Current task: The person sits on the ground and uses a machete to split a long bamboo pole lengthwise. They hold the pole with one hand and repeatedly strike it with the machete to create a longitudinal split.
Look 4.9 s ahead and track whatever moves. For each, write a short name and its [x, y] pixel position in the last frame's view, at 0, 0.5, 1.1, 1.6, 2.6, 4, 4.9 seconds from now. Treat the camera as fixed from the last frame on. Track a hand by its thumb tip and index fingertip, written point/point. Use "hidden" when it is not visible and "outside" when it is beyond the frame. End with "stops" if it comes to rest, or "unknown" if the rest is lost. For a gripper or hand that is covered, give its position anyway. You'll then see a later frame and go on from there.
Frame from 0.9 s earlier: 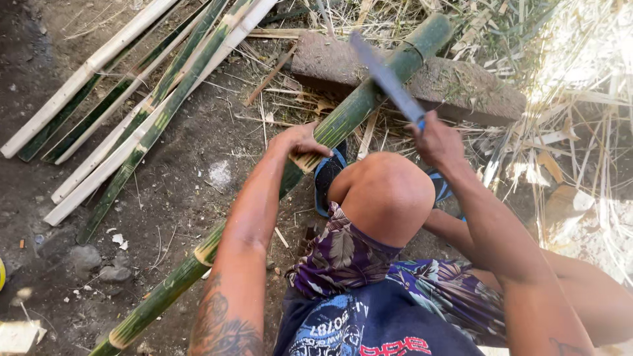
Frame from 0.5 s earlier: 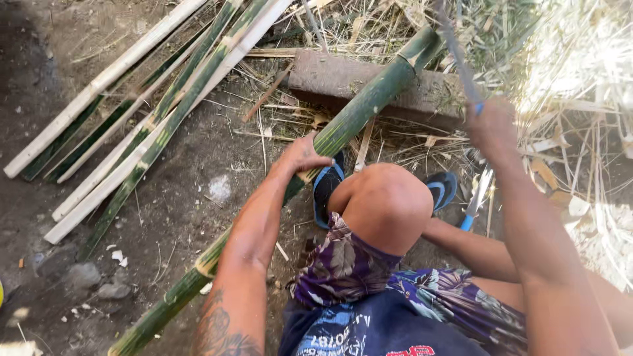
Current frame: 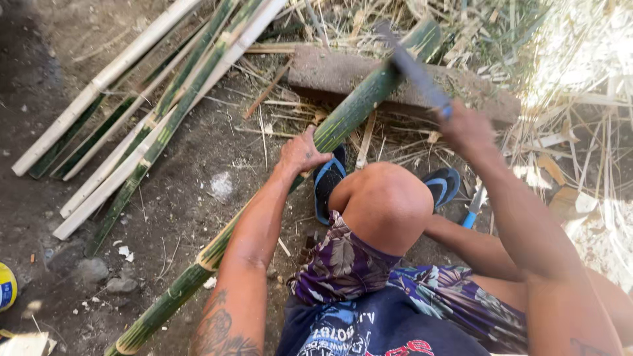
machete with blue handle: [419, 77] [385, 105] [396, 84] [382, 104] [440, 60] [452, 83] [479, 52]
left hand: [331, 158]/[312, 129] [333, 158]/[313, 128] [328, 152]/[310, 121] [334, 147]/[310, 122] [329, 148]/[316, 128] [345, 151]/[334, 129] [338, 146]/[329, 125]
right hand: [446, 109]/[450, 113] [427, 124]/[445, 121] [412, 120]/[430, 123] [423, 117]/[443, 116] [442, 94]/[457, 105] [455, 108]/[467, 113] [471, 90]/[474, 112]

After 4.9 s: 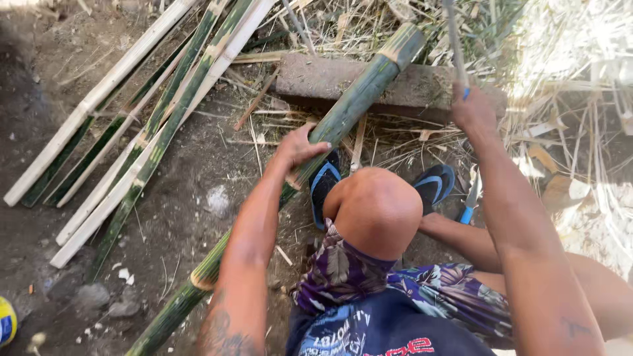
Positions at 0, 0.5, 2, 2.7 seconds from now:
long green bamboo pole: [280, 196] [270, 189] [269, 188] [277, 187]
machete with blue handle: [458, 54] [465, 51] [401, 63] [383, 89]
left hand: [327, 153]/[318, 133] [325, 155]/[304, 129] [322, 163]/[302, 145] [330, 158]/[310, 137]
right hand: [453, 91]/[458, 112] [447, 96]/[451, 97] [427, 108]/[432, 103] [418, 106]/[432, 108]

